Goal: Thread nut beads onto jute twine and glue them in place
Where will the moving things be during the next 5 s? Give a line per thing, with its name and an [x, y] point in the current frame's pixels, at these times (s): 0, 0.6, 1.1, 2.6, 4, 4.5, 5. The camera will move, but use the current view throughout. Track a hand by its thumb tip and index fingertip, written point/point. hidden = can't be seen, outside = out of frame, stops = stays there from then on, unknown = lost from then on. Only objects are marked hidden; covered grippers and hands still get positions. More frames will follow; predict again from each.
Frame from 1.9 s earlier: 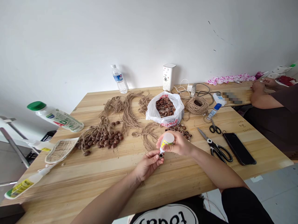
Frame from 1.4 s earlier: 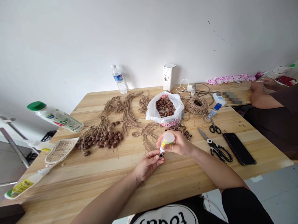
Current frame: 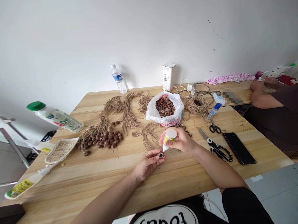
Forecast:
small white glue bottle with yellow label: [169, 138] [197, 112] [193, 121] [190, 123] stops
brown nut shell bead: [161, 155] [158, 153] [137, 142] [137, 144] [141, 147] stops
left hand: [159, 157]/[160, 151] [156, 156]/[157, 149] [135, 144]/[135, 139] [135, 145]/[136, 140] [141, 147]/[143, 144] stops
right hand: [164, 144]/[162, 138] [203, 111]/[201, 110] [188, 122]/[191, 118] [150, 147]/[147, 150] [146, 145]/[145, 146] stops

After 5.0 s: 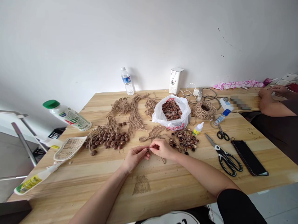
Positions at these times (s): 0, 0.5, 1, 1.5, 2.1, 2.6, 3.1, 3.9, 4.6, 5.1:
right hand: [151, 148]/[151, 149] [150, 150]/[151, 149] [151, 150]/[151, 149] [151, 149]/[151, 149] [152, 149]/[151, 148] [152, 149]/[151, 148] [152, 148]/[152, 146] [156, 135]/[156, 141] [157, 136]/[156, 142] [158, 137]/[157, 143]

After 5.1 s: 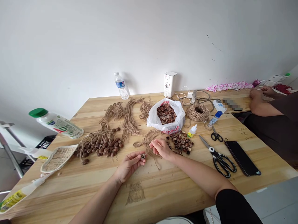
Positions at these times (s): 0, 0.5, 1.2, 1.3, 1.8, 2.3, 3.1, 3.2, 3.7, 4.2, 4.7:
brown nut shell cap: hidden hidden hidden hidden [163, 145] [148, 156] hidden hidden hidden hidden [143, 156]
right hand: [152, 142]/[151, 148] [169, 135]/[168, 135] [168, 147]/[165, 148] [168, 147]/[165, 148] [164, 145]/[162, 147] [149, 157]/[146, 154] [146, 162]/[146, 158] [146, 162]/[146, 158] [147, 160]/[145, 158] [145, 161]/[146, 160] [147, 158]/[144, 151]

